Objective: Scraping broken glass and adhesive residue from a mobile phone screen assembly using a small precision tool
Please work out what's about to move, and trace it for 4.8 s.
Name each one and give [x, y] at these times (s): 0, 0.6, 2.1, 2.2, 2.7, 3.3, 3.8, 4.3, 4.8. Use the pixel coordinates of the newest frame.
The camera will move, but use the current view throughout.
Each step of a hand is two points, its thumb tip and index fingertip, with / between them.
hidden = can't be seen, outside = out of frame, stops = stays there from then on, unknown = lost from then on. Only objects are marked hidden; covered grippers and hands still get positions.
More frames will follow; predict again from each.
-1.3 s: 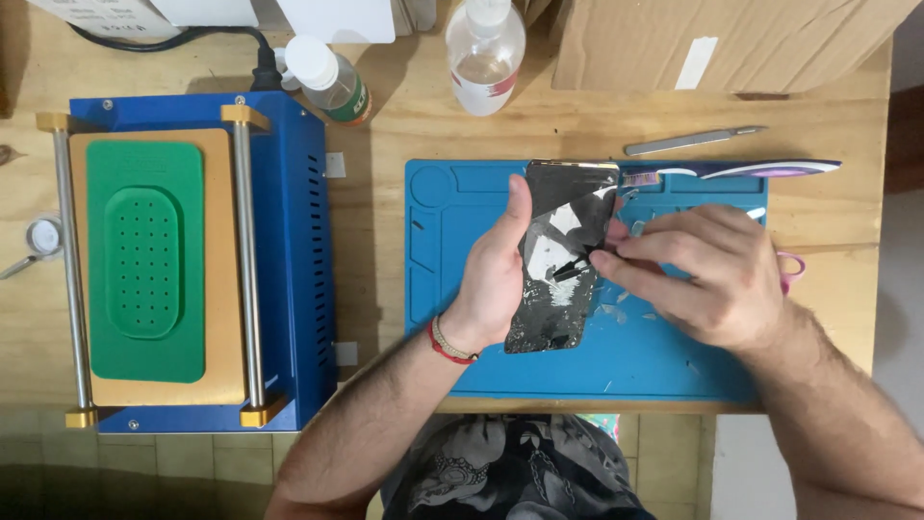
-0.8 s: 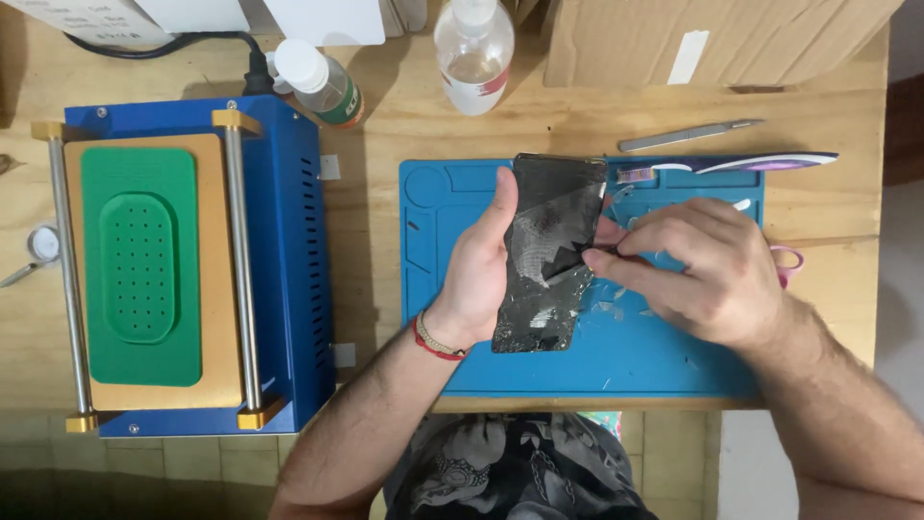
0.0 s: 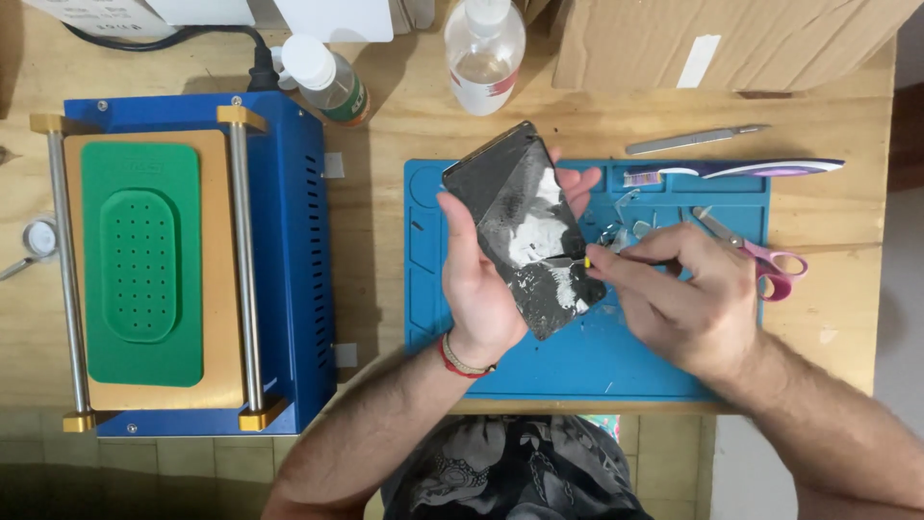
cracked black phone screen assembly: [524, 230] [509, 241] [501, 256] [501, 249] [520, 233] [573, 267] [532, 229] [538, 233] [481, 204]
yellow and black metal pry tool: [601, 263] [600, 255] [579, 264] [581, 267] [592, 264] [683, 211] [665, 272] [632, 284] [635, 288]
left hand: [441, 200]/[555, 158] [422, 239]/[528, 189] [432, 324]/[468, 203] [422, 299]/[481, 176] [447, 234]/[552, 185] [533, 321]/[514, 289] [459, 222]/[554, 166] [495, 249]/[565, 183] [398, 202]/[491, 133]
right hand: [622, 249]/[595, 258] [607, 245]/[593, 250] [567, 267]/[576, 254] [572, 270]/[578, 260] [591, 257]/[589, 258] [675, 209]/[680, 192] [611, 252]/[603, 251] [564, 269]/[568, 261] [613, 277]/[600, 292]

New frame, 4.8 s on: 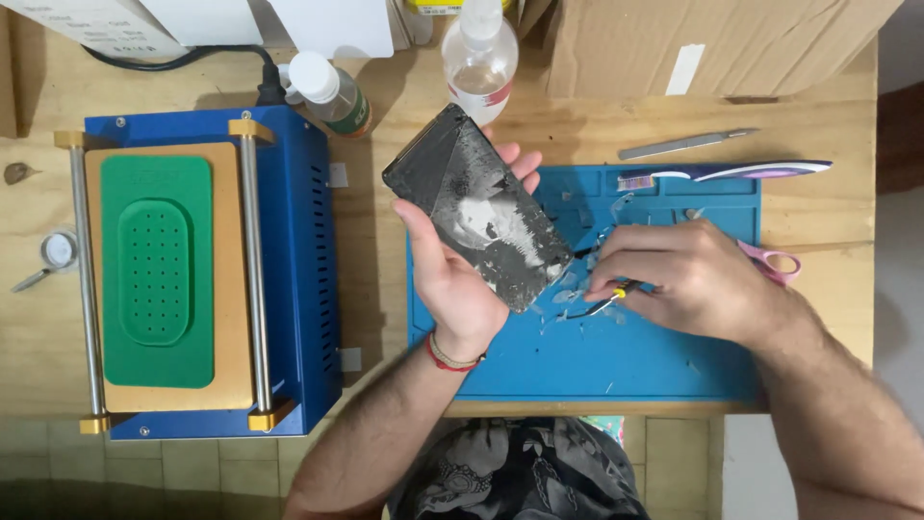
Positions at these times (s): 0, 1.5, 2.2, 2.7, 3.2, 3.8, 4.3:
cracked black phone screen assembly: [478, 208] [522, 226] [648, 221] [650, 332] [568, 227] [559, 229] [558, 233]
yellow and black metal pry tool: [630, 289] [674, 222] [823, 145] [754, 195] [723, 207] [649, 224] [649, 232]
left hand: [399, 207]/[486, 141] [459, 222]/[561, 160] [443, 185]/[605, 211] [551, 225]/[672, 318] [515, 190]/[627, 198] [505, 251]/[511, 207] [495, 250]/[510, 202]
right hand: [608, 279]/[596, 293] [644, 210]/[629, 189] [765, 175]/[757, 160] [684, 253]/[675, 220] [696, 222]/[715, 192] [645, 229]/[649, 227] [645, 232]/[651, 233]

